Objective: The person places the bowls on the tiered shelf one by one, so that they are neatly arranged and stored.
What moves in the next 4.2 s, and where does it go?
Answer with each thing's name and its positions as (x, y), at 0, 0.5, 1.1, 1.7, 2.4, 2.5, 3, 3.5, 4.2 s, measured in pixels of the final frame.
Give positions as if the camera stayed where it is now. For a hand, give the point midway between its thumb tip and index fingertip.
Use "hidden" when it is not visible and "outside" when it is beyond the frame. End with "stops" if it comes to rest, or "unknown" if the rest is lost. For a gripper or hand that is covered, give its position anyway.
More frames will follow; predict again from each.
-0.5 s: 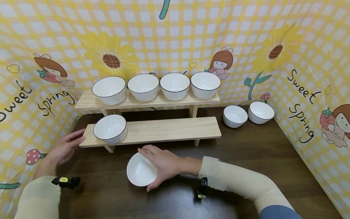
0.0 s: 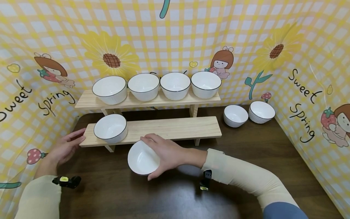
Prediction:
white bowl with black rim: (144, 158) (146, 143) (144, 133) (146, 127) (144, 126) stops
right hand: (140, 156) (141, 142) (140, 131) (141, 125) (138, 123) (138, 123) stops

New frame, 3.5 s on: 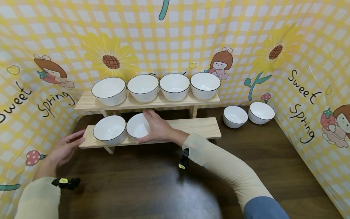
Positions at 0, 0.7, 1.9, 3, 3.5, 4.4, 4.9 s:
right hand: (135, 125) (135, 125) (156, 134) (208, 136) (231, 129) (255, 117) (259, 113)

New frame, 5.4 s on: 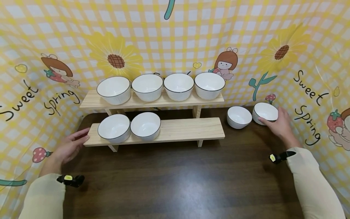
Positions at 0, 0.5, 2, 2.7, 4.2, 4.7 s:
white bowl with black rim: (265, 114) (265, 114) (265, 115) (268, 118) (255, 117) (243, 121)
right hand: (263, 111) (261, 109) (259, 113) (263, 116) (250, 115) (238, 120)

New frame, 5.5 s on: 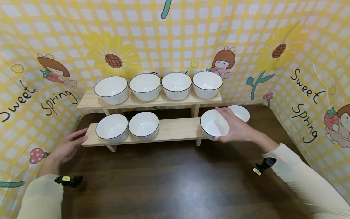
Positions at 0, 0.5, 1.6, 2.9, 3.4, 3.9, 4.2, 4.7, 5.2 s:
white bowl with black rim: (214, 125) (202, 125) (180, 123) (173, 124) stops
right hand: (210, 123) (197, 123) (175, 120) (168, 121) (169, 121) (176, 120) (187, 125) (207, 130) (225, 130)

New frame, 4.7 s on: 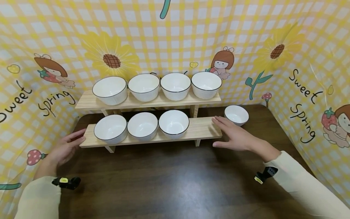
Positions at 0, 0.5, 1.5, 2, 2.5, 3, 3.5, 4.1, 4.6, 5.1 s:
white bowl with black rim: (236, 116) (236, 116) (236, 116) (235, 116) (234, 116) (234, 116) (234, 117) (240, 121) (242, 121) (236, 122)
right hand: (206, 131) (224, 131) (232, 116) (231, 112) (229, 112) (229, 112) (229, 114) (235, 117) (237, 119) (230, 120)

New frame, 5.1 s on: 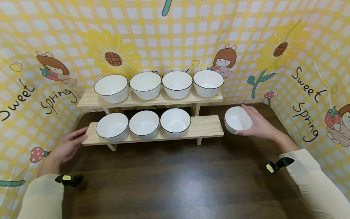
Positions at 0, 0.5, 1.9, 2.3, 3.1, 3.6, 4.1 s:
white bowl with black rim: (238, 120) (227, 120) (206, 121) stops
right hand: (232, 118) (221, 118) (201, 119) (199, 118) (198, 118) (198, 118) (202, 116)

